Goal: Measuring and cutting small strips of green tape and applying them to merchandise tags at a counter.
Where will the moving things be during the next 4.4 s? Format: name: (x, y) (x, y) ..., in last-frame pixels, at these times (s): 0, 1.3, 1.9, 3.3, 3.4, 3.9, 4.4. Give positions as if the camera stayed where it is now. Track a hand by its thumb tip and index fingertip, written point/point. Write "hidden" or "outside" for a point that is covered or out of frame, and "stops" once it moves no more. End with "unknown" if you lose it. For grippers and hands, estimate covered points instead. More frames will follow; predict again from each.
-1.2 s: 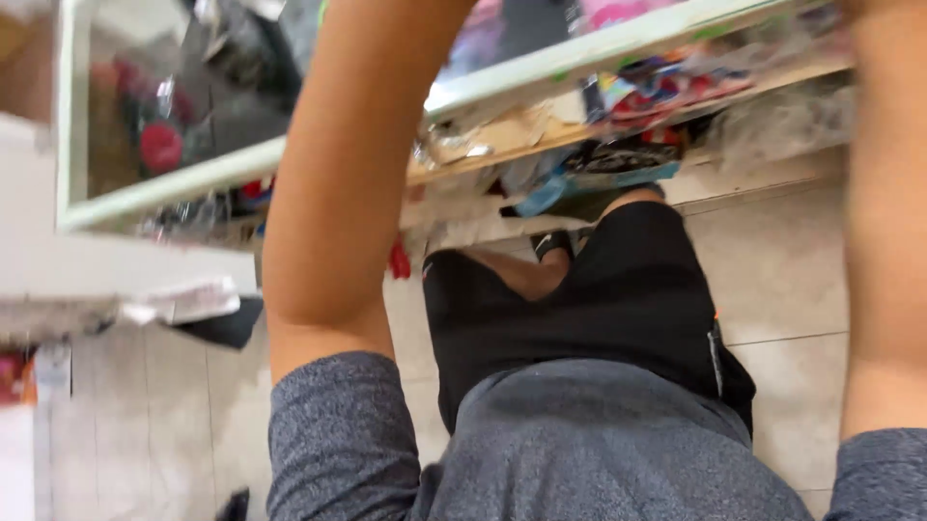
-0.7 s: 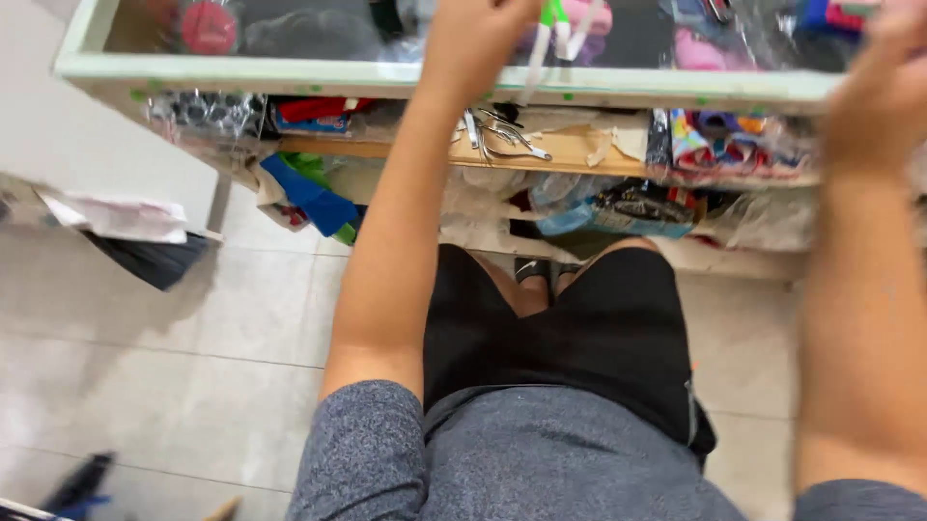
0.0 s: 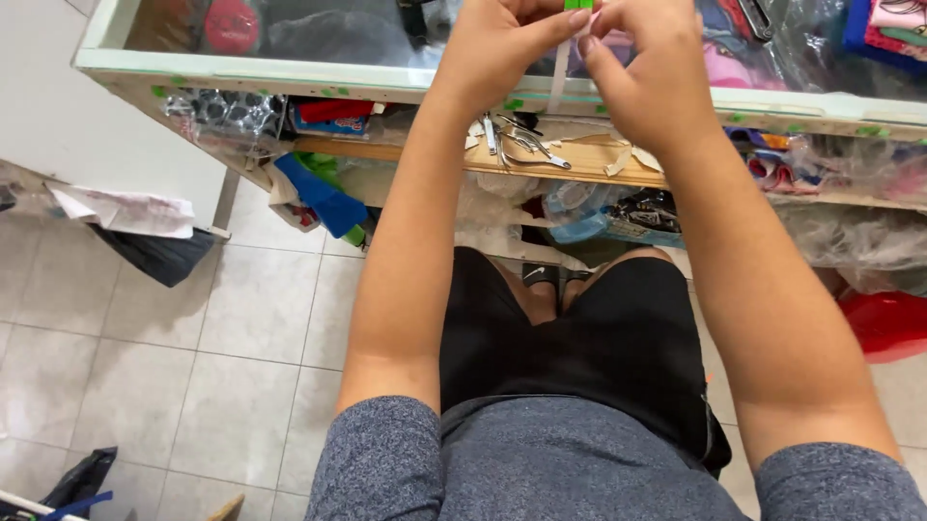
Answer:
white backing strip with green stickers: (566, 36) (567, 49) (567, 51) (573, 48) (572, 48) (584, 55) (585, 55)
left hand: (583, 21)/(581, 20) (592, 8)/(570, 33) (593, 6)/(569, 40) outside/(575, 18) outside/(576, 22) (605, 12)/(603, 24) (601, 21)/(600, 11)
right hand: (587, 41)/(592, 46) (597, 19)/(611, 49) (598, 17)/(613, 54) (597, 29)/(596, 43) (597, 28)/(600, 46) (618, 10)/(609, 45) (611, 14)/(599, 27)

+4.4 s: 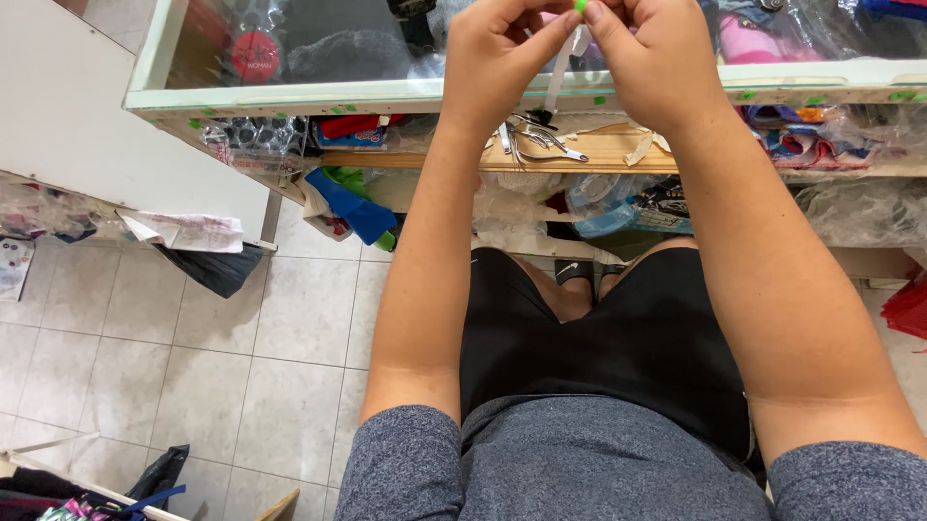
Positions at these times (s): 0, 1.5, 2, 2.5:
white backing strip with green stickers: (565, 51) hidden hidden (552, 82)
small green sticker: (581, 6) (413, 29) (419, 32) (422, 39)
left hand: (572, 16)/(572, 7) (402, 32)/(406, 41) (408, 34)/(411, 42) (415, 40)/(416, 43)

